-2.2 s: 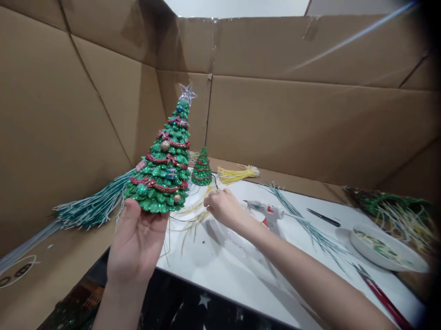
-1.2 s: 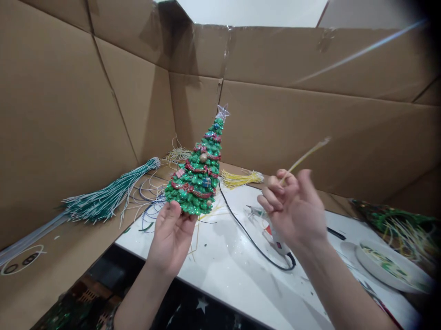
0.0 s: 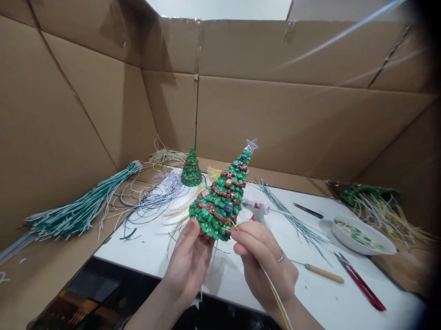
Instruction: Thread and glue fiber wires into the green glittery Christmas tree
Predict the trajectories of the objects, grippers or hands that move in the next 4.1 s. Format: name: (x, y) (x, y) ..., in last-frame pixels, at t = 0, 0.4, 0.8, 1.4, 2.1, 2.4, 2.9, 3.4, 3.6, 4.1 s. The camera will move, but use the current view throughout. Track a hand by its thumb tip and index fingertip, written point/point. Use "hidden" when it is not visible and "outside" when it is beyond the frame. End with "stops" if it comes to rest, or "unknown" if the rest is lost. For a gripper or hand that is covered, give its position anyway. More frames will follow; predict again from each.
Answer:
yellow and white LED wire: (273, 290) (260, 293) (258, 295) (256, 294) (258, 293) (254, 295) (256, 292) (262, 299) (267, 299) (251, 290)
left hand: (201, 215)/(205, 205) (201, 215)/(206, 204) (202, 215)/(206, 205) (201, 216)/(203, 200) (204, 218)/(204, 200) (204, 218)/(204, 201) (205, 219)/(205, 202) (207, 222)/(208, 205) (207, 223)/(208, 206) (203, 217)/(209, 207)
right hand: (236, 243)/(230, 234) (233, 242)/(227, 233) (234, 249)/(223, 244) (235, 245)/(226, 236) (234, 244)/(225, 235) (235, 246)/(225, 237) (234, 240)/(228, 234) (232, 242)/(231, 245) (227, 241)/(230, 246) (234, 248)/(230, 248)

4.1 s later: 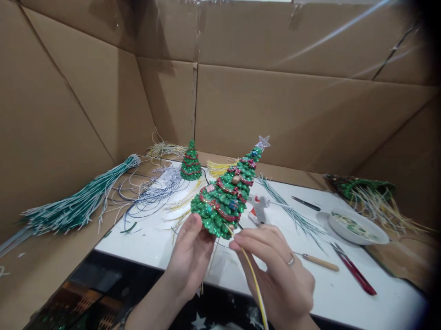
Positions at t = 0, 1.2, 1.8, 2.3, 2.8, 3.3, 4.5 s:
large green Christmas tree with star: (228, 196) (241, 204) (275, 203) (253, 206) (236, 206) (234, 209) (229, 206)
yellow and white LED wire: (256, 281) (228, 261) (243, 266) (233, 294) (218, 280) hidden hidden
left hand: (206, 210)/(210, 201) (227, 228)/(222, 225) (208, 235)/(211, 234) (217, 229)/(231, 223) (214, 221)/(214, 210) (220, 226)/(218, 221) (217, 222)/(214, 215)
right hand: (237, 241)/(234, 241) (234, 237)/(260, 201) (261, 241)/(291, 203) (242, 251)/(271, 201) (225, 258)/(256, 198) (241, 243)/(235, 239) (241, 231)/(241, 224)

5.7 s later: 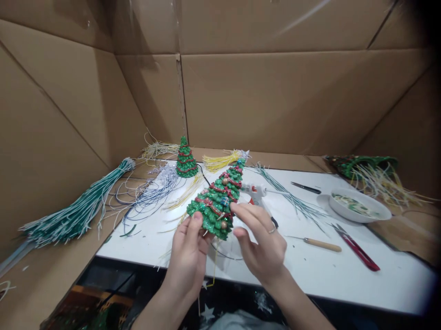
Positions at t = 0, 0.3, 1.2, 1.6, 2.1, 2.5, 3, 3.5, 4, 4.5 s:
large green Christmas tree with star: (218, 202) (208, 197) (194, 191) stops
yellow and white LED wire: (214, 263) (211, 256) (203, 262) (202, 264) (202, 263) (202, 263) (202, 263) (202, 264) (202, 264) (201, 269)
white hot glue gun: (256, 194) (256, 194) (258, 229) (261, 229) (259, 228) (260, 228) (260, 229) (260, 229) (259, 231) (281, 212)
left hand: (205, 209)/(208, 204) (197, 204)/(200, 200) (194, 201)/(194, 195) (195, 200)/(196, 195) (192, 201)/(198, 204) (192, 201)/(197, 201) (195, 201)/(197, 199) (193, 201)/(197, 200) (194, 202)/(194, 196) (192, 202)/(194, 198)
right hand: (238, 226)/(235, 212) (262, 209)/(267, 202) (255, 227)/(245, 221) (257, 231)/(246, 220) (255, 231)/(246, 221) (254, 231)/(246, 222) (255, 232)/(247, 222) (253, 232)/(245, 224) (253, 231)/(244, 225) (261, 212)/(257, 212)

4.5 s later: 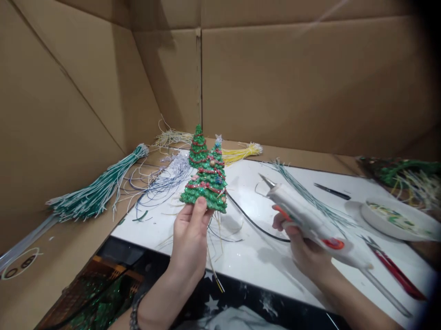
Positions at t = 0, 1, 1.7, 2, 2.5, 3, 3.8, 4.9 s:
large green Christmas tree with star: (208, 182) (206, 183) (233, 188) (232, 190) (230, 193) (229, 194) (226, 198) (224, 200)
yellow and white LED wire: (212, 269) (218, 245) hidden hidden hidden hidden hidden hidden
white hot glue gun: (308, 218) (279, 200) stops
left hand: (206, 195)/(208, 191) (203, 197)/(205, 192) (227, 204)/(232, 196) (236, 208)/(233, 208) (237, 212)/(230, 213) (233, 211)/(232, 211) (227, 221)/(226, 223) (225, 222)/(225, 225)
right hand: (282, 214)/(275, 213) (340, 223)/(387, 206) (250, 188)/(243, 186) (243, 197)/(240, 189) (242, 204)/(238, 191) (246, 211)/(240, 191) (245, 221)/(232, 189) (241, 220)/(231, 189)

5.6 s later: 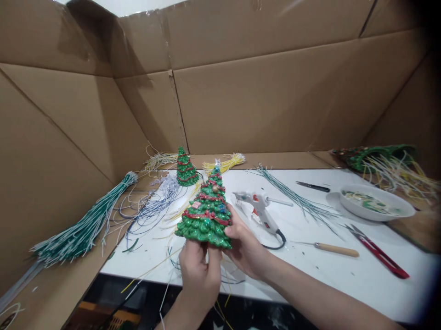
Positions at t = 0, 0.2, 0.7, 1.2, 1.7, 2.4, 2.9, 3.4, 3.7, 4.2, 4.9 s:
large green Christmas tree with star: (207, 213) (207, 213) (206, 214) (206, 214) (210, 212) (211, 212) (211, 213) (213, 215) (220, 207) (226, 199) (227, 196)
left hand: (213, 237)/(212, 236) (214, 237)/(213, 239) (212, 237)/(212, 241) (214, 236)/(214, 238) (214, 236)/(218, 241) (221, 240)/(215, 225) (221, 240)/(214, 227) (227, 247)/(222, 233) (229, 241)/(222, 226) (226, 232)/(221, 218) (193, 221)/(201, 215)
right hand: (222, 231)/(214, 204) (224, 230)/(214, 203) (225, 231)/(214, 205) (222, 229)/(214, 207) (226, 230)/(218, 206) (231, 235)/(222, 193) (226, 237)/(221, 200) (229, 237)/(222, 203) (229, 231)/(230, 191) (227, 227)/(239, 187) (232, 204)/(241, 185)

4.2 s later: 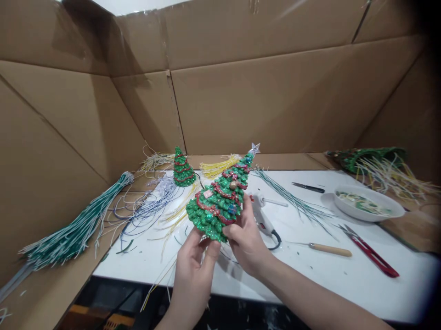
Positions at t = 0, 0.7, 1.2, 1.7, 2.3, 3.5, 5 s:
large green Christmas tree with star: (222, 200) (222, 196) (217, 209) (170, 187) (114, 176) (150, 183) (157, 185)
left hand: (221, 233)/(216, 218) (188, 221)/(197, 216) (191, 219)/(199, 211) (141, 215)/(146, 196) (71, 217)/(83, 205) (137, 210)/(140, 201) (155, 214)/(152, 204)
right hand: (222, 228)/(235, 188) (227, 205)/(236, 185) (230, 217)/(231, 184) (206, 207)/(199, 201) (174, 229)/(171, 230) unknown

